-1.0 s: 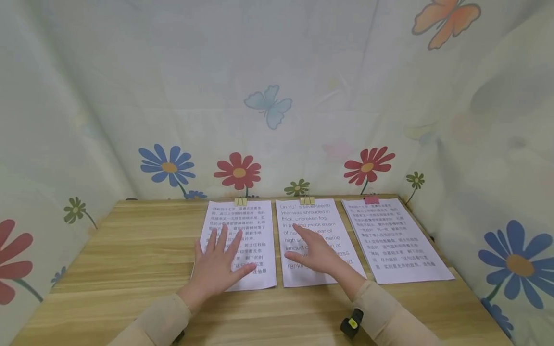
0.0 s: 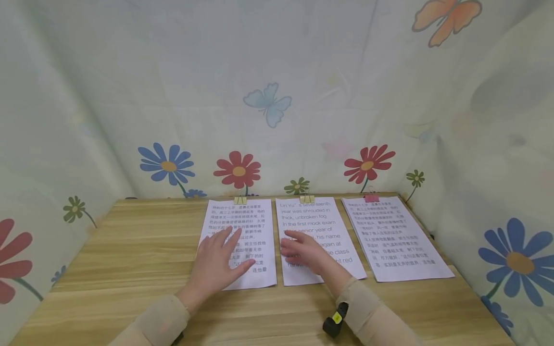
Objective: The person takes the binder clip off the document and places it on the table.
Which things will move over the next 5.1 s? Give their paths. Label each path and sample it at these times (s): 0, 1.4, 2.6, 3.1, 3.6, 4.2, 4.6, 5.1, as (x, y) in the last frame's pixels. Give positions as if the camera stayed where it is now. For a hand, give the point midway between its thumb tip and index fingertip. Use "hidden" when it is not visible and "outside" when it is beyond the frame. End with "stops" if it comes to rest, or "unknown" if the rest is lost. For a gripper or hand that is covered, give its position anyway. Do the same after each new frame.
gold binder clip: (241, 201) (241, 201) (240, 200) (240, 200) (238, 198) (233, 185) (230, 176) (219, 185)
left hand: (243, 243) (243, 233) (242, 214) (241, 209) (235, 204) (218, 184) (217, 166) (210, 169)
right hand: (278, 234) (275, 232) (265, 234) (264, 235) (262, 237) (270, 235) stops

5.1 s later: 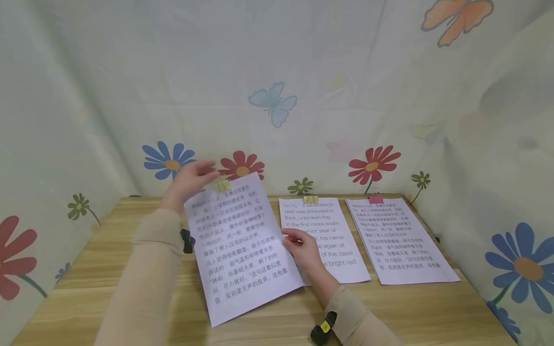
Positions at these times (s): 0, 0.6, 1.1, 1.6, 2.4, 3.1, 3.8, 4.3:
white document with Chinese text: (241, 243) (237, 241) (235, 239) (237, 238) (245, 231) (244, 231) (236, 234) (232, 236)
gold binder clip: (222, 185) (220, 182) (222, 180) (227, 176) (220, 180) (195, 209) (172, 232) (165, 245)
left hand: (214, 169) (214, 170) (219, 169) (223, 164) (212, 172) (185, 202) (167, 223) (160, 233)
right hand: (277, 234) (277, 233) (273, 234) (274, 235) (277, 234) (276, 234) (269, 235) (266, 237)

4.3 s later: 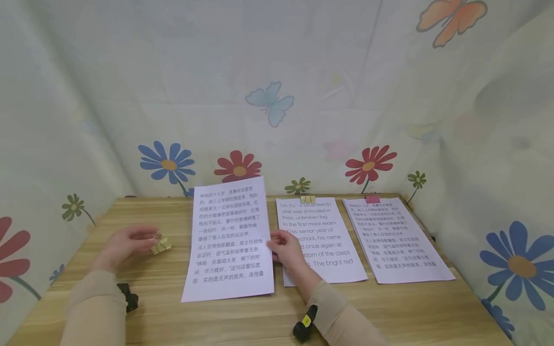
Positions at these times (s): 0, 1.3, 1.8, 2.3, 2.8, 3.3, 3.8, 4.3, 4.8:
white document with Chinese text: (229, 236) (223, 244) (220, 247) (219, 248) stops
left hand: (156, 233) (152, 219) (165, 216) (180, 216) (197, 219) (217, 222) (238, 229) (249, 236) (258, 239)
right hand: (262, 237) (255, 241) (253, 241) (251, 242) (255, 238) (265, 233) (289, 230) (315, 228) (335, 230)

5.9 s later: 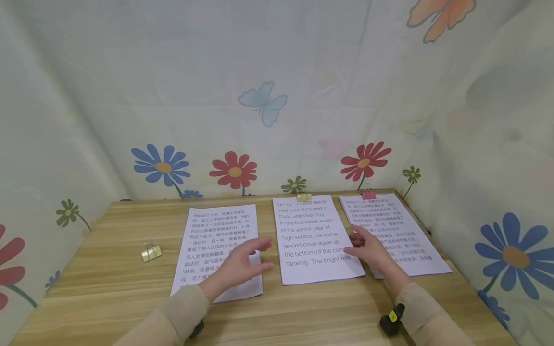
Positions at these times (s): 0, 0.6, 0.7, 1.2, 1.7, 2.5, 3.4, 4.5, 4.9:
white document with English text: (312, 237) (311, 238) (311, 237) (311, 237) (312, 237) (309, 238) (313, 233) (303, 227) (295, 234)
gold binder clip: (304, 198) (304, 198) (303, 198) (304, 197) (304, 198) (304, 199) (302, 188) (291, 167) (284, 171)
left hand: (268, 249) (276, 246) (278, 246) (284, 237) (287, 228) (291, 220) (284, 200) (272, 161) (271, 162)
right hand: (340, 236) (339, 239) (339, 240) (341, 236) (342, 230) (337, 234) (341, 231) (336, 227) (330, 230)

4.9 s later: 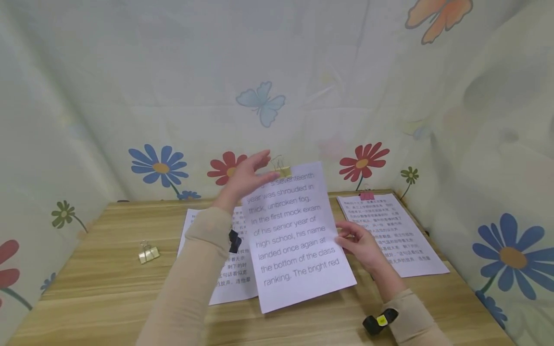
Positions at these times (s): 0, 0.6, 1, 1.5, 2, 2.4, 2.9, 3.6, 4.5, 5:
white document with English text: (293, 235) (288, 238) (287, 237) (286, 238) (284, 237) (288, 235) (301, 228) (303, 228) (308, 224) (311, 222)
gold binder clip: (282, 172) (276, 175) (275, 174) (274, 175) (273, 174) (268, 161) (262, 163) (242, 194) (198, 229) (170, 245)
left hand: (270, 162) (266, 163) (266, 160) (267, 161) (267, 161) (259, 150) (250, 152) (235, 188) (190, 217) (164, 230)

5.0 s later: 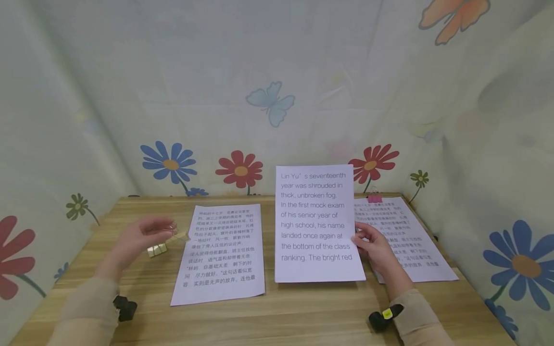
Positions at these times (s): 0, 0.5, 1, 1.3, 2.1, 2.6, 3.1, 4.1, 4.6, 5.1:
white document with English text: (317, 222) (315, 223) (315, 226) (314, 227) (310, 232) (309, 236) (309, 240) stops
gold binder clip: (177, 239) (158, 260) (150, 270) (146, 271) stops
left hand: (172, 225) (157, 242) (151, 250) (149, 251) (135, 235) (141, 232) (151, 233) (172, 231) (190, 235) (201, 239)
right hand: (345, 229) (344, 230) (344, 230) (343, 230) (340, 232) (339, 234) (338, 235) (351, 229) (373, 227) (397, 227)

